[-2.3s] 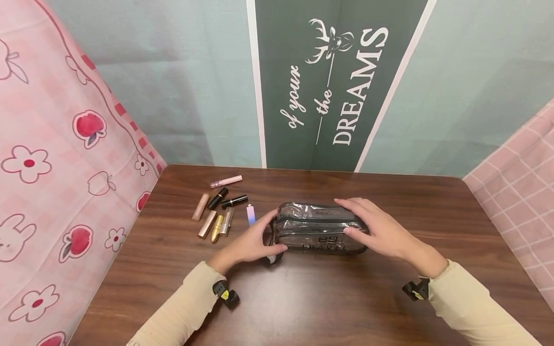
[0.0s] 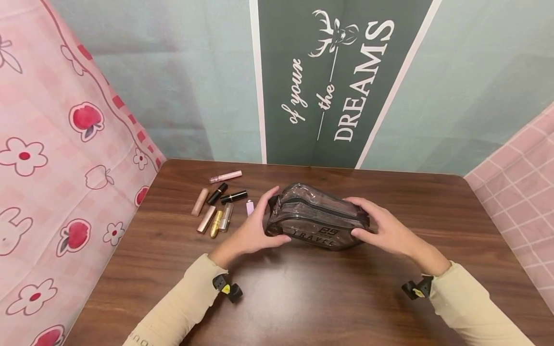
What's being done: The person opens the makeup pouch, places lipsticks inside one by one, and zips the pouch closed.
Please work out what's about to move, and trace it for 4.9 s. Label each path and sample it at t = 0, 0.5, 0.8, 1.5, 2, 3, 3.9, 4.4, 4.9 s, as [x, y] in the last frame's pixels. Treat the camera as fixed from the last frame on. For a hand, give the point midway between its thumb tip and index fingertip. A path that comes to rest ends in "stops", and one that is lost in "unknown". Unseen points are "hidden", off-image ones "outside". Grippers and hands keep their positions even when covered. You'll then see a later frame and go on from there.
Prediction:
left hand: [288, 214] [290, 214] [291, 213] [297, 210] [301, 209] stops
right hand: [353, 218] [356, 218] [358, 214] [352, 193] [336, 190] [301, 208] [307, 209] [307, 204] [304, 198]

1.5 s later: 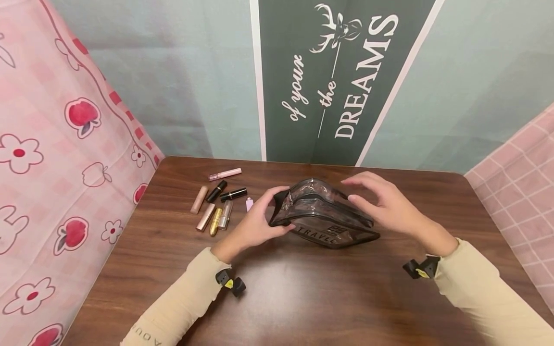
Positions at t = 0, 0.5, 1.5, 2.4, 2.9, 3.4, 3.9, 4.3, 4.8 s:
right hand: [353, 192] [337, 188] [302, 207] [308, 208] [309, 203] [305, 196] [311, 194] [303, 197] [300, 198]

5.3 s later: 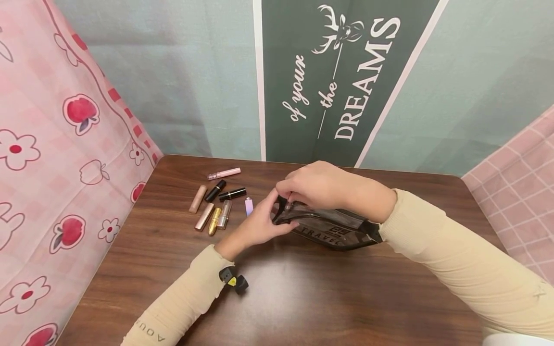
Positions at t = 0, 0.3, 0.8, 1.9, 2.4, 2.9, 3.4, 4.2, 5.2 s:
left hand: [301, 209] [298, 211] [295, 212] [289, 217] [289, 218] [288, 218] [287, 220] [289, 223] [307, 203]
right hand: [298, 199] [301, 197] [306, 196] [313, 198] [315, 198] [314, 198] [316, 199] [324, 199] [322, 205]

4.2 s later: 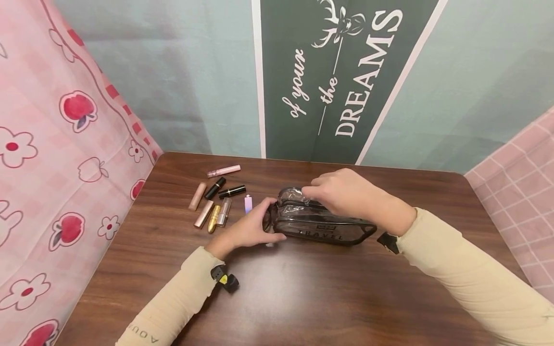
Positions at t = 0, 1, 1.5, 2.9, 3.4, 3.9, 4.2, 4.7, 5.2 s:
left hand: [288, 220] [307, 201] stops
right hand: [324, 197] [322, 203] [321, 204] [322, 202] [323, 202] [326, 202] [332, 201] [350, 201] [352, 203]

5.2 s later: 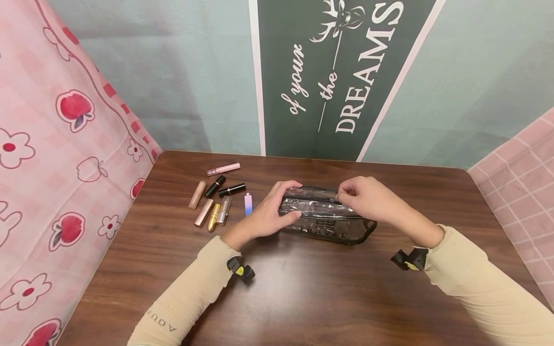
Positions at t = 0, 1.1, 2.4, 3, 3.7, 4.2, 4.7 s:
right hand: [353, 201] [366, 202] [387, 205] [390, 208] [387, 207] [382, 206] [383, 204]

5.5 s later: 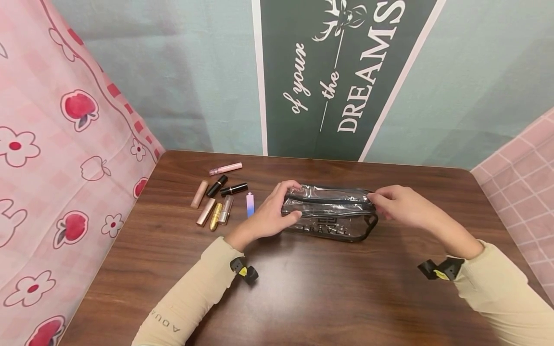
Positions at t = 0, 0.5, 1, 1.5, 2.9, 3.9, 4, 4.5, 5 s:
right hand: [382, 206] [390, 208] [392, 214] [391, 218] [379, 224] [385, 210] [386, 205] [374, 203] [366, 199]

